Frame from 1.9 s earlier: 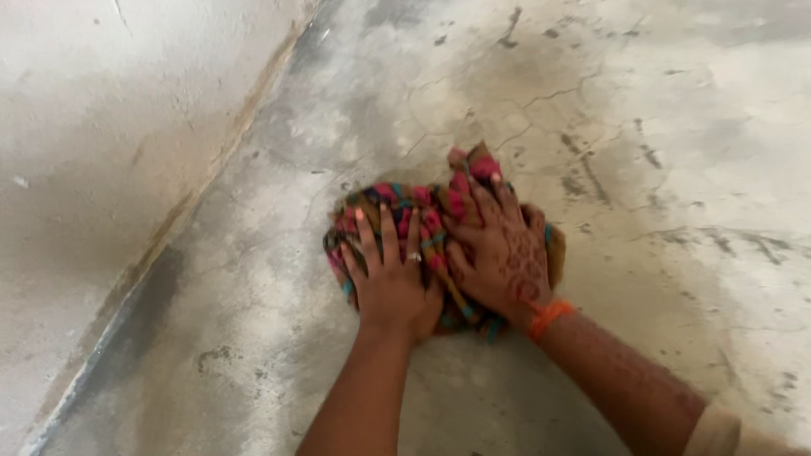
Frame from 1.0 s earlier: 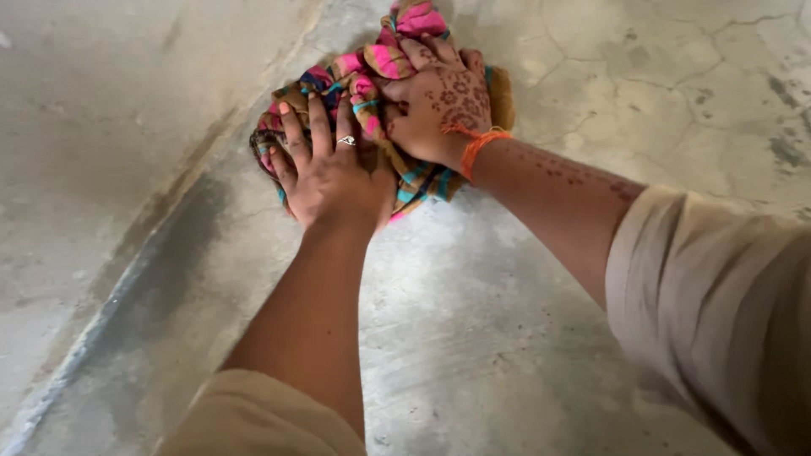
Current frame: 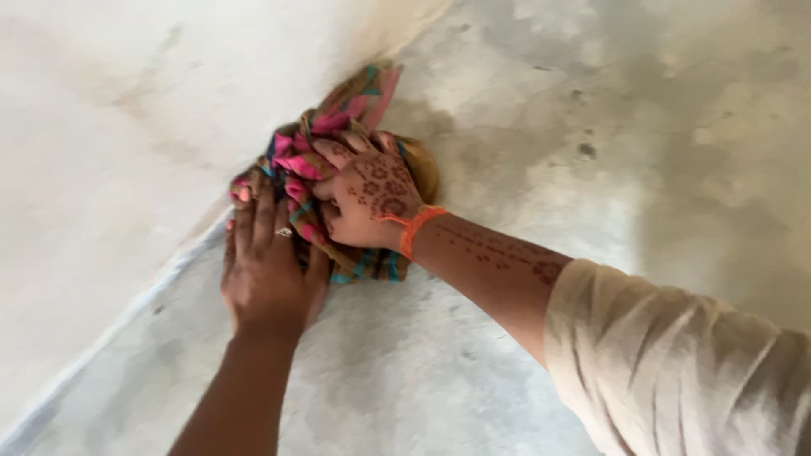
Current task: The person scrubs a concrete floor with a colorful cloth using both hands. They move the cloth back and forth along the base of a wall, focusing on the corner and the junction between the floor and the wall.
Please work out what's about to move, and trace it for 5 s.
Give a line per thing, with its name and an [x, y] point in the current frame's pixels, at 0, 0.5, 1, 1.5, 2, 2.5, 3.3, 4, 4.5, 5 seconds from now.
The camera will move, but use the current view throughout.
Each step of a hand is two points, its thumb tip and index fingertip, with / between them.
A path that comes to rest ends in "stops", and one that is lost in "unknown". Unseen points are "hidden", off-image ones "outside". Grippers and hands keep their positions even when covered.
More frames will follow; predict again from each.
colorful patterned cloth: [317, 184] [229, 279] [207, 298] [276, 259] [444, 192] [675, 186] [546, 93] [461, 70] [325, 174] [263, 248]
left hand: [316, 235]/[282, 193] [238, 344]/[189, 300] [213, 349]/[155, 325] [291, 275]/[243, 250] [452, 213]/[398, 169] [681, 216]/[635, 154] [549, 110]/[527, 67] [467, 102]/[431, 73] [337, 225]/[277, 186] [276, 295]/[210, 263]
right hand: [328, 213]/[323, 204] [241, 314]/[233, 304] [214, 342]/[200, 321] [318, 261]/[303, 240] [485, 193]/[470, 161] [729, 215]/[729, 170] [561, 92]/[562, 51] [475, 65]/[483, 44] [328, 190]/[326, 154] [269, 271]/[264, 238]

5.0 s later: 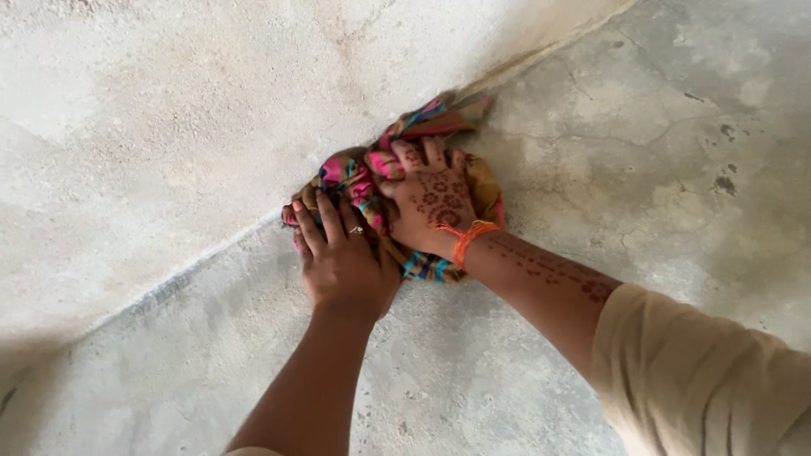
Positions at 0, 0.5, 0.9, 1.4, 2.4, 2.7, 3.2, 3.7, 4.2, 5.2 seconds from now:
colorful patterned cloth: [383, 196] [413, 214] [505, 218] [703, 243] [735, 143] [676, 111] [637, 78] [619, 81] [531, 107] [415, 180]
left hand: [382, 240]/[337, 197] [410, 247]/[371, 199] [500, 252]/[470, 190] [700, 279]/[654, 202] [708, 186]/[693, 109] [664, 135]/[646, 79] [630, 91]/[613, 53] [611, 100]/[594, 60] [511, 157]/[498, 105] [403, 236]/[377, 184]
right hand: [384, 217]/[384, 189] [421, 232]/[415, 199] [535, 230]/[525, 197] [743, 262]/[745, 222] [750, 140]/[766, 102] [693, 99]/[701, 67] [644, 69]/[652, 58] [634, 71]/[638, 49] [521, 127]/[533, 116] [421, 193]/[413, 166]

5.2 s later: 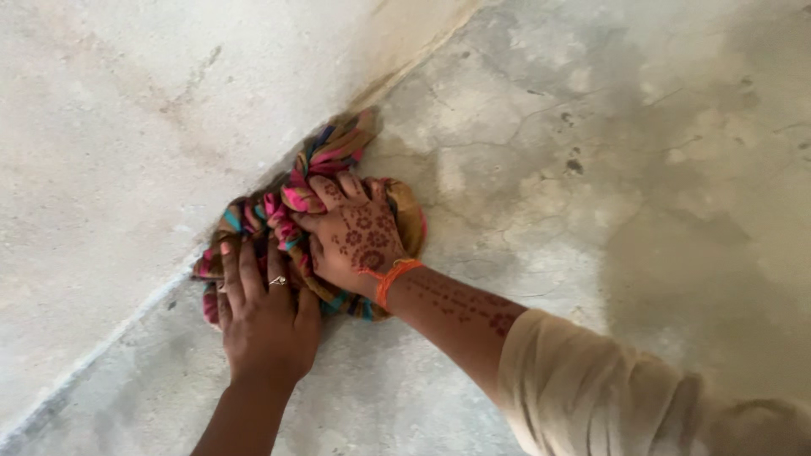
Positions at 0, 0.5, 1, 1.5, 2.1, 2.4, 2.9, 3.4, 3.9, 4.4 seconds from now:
colorful patterned cloth: [304, 228] [371, 233] [578, 210] [713, 217] [670, 171] [634, 143] [522, 108] [476, 100] [415, 112] [360, 148]
left hand: [307, 287]/[267, 240] [390, 282]/[338, 223] [582, 263]/[538, 194] [719, 265]/[680, 193] [672, 224]/[645, 147] [642, 198]/[609, 127] [540, 151]/[497, 96] [495, 124]/[451, 78] [426, 141]/[394, 96] [353, 193]/[343, 152]
right hand: [311, 241]/[297, 215] [400, 233]/[382, 210] [606, 216]/[599, 180] [748, 219]/[753, 189] [686, 162]/[697, 124] [651, 134]/[656, 100] [534, 94]/[534, 64] [487, 69]/[485, 54] [411, 98]/[423, 84] [363, 152]/[369, 127]

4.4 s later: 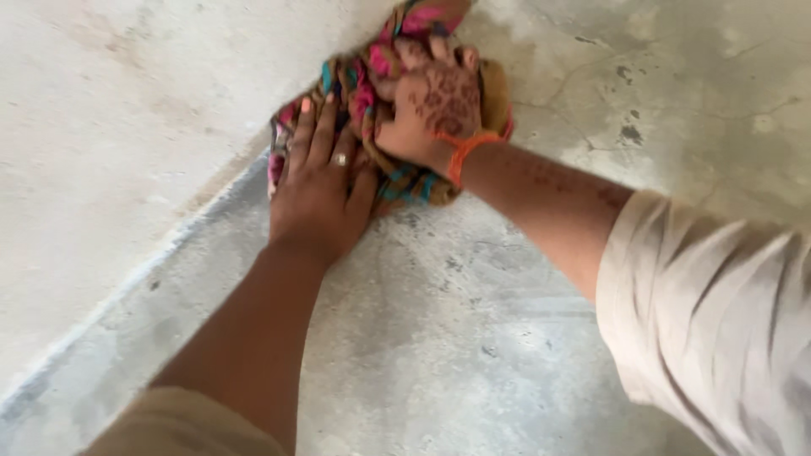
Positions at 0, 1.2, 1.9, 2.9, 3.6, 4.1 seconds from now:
colorful patterned cloth: [374, 111] [248, 238] [403, 211] outside outside outside
left hand: [366, 166]/[354, 116] [243, 302]/[221, 251] [403, 249]/[364, 182] outside outside/[808, 160] outside
right hand: [378, 116]/[385, 86] [258, 268]/[255, 248] [436, 231]/[423, 193] outside outside outside

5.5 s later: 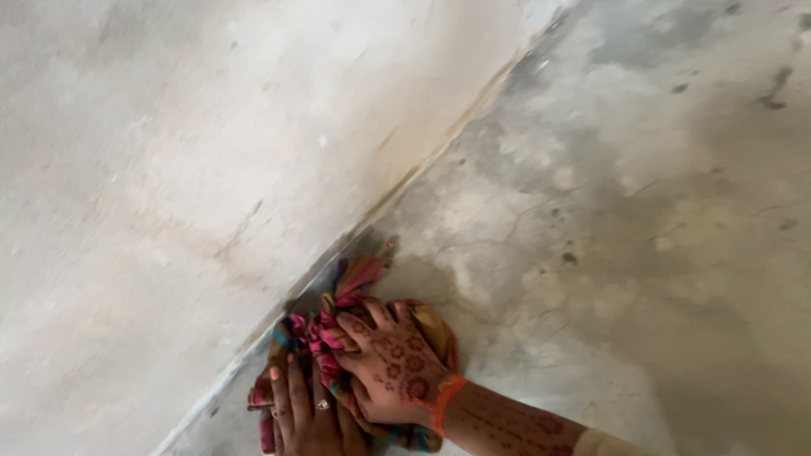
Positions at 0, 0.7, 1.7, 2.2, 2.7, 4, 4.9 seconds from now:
colorful patterned cloth: [340, 357] [316, 357] [501, 200] [634, 219] outside [557, 289] [322, 369]
left hand: [338, 391]/[312, 352] [325, 382]/[286, 352] [522, 232]/[485, 190] [677, 263]/[622, 198] outside [520, 308]/[511, 261] [282, 395]/[288, 345]
right hand: [352, 396]/[345, 368] [334, 366]/[320, 355] [526, 182]/[513, 168] [679, 213]/[664, 186] outside [572, 293]/[586, 259] [329, 398]/[350, 361]

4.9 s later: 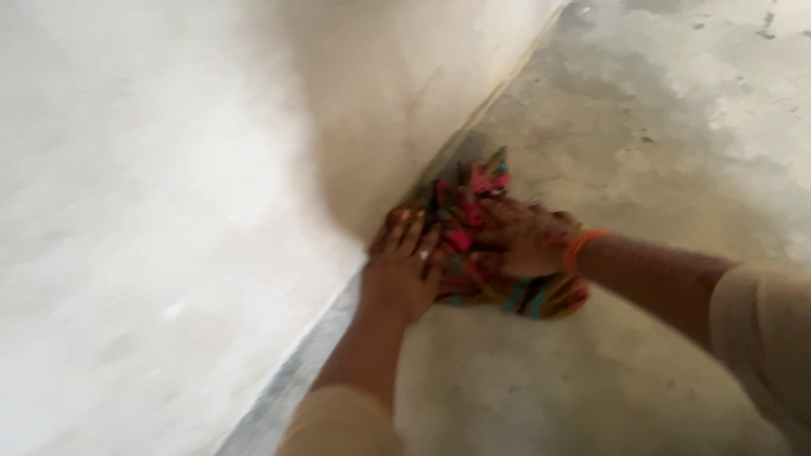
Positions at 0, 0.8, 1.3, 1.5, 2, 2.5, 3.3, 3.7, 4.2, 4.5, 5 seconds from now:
colorful patterned cloth: [469, 241] [479, 245] [466, 270] [464, 270] [467, 243] [495, 224] [659, 233] [591, 243] [465, 275] [465, 281] [409, 312]
left hand: [442, 261]/[436, 224] [448, 263]/[442, 230] [429, 293]/[427, 252] [430, 286]/[426, 244] [448, 259]/[427, 225] [483, 236]/[455, 206] [645, 250]/[620, 206] [571, 271]/[553, 221] [447, 313]/[421, 265] [445, 317]/[421, 268] [389, 358]/[367, 311]
right hand: [481, 261]/[481, 241] [484, 284]/[480, 254] [474, 305]/[467, 281] [476, 303]/[466, 277] [480, 260]/[469, 238] [519, 231]/[501, 214] [678, 244]/[667, 215] [606, 278]/[604, 227] [466, 307]/[462, 273] [467, 313]/[464, 273] [404, 366]/[395, 328]

